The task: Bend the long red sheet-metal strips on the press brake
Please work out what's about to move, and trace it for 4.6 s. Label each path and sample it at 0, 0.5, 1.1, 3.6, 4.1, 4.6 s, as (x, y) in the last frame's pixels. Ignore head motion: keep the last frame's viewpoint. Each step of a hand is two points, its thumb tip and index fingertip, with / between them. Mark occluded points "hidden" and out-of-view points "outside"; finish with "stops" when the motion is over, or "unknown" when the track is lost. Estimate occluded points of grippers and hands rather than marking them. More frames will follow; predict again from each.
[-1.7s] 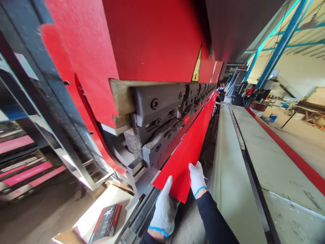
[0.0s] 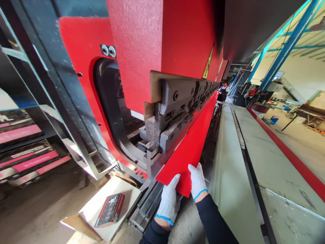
long red sheet-metal strip: (193, 141) (193, 144) (192, 144) (191, 150) (187, 174) (188, 175)
right hand: (189, 166)/(193, 160) (189, 168)/(192, 165) (186, 173)/(191, 168) (187, 163)/(188, 154) (189, 172)/(196, 159) (188, 170)/(196, 161)

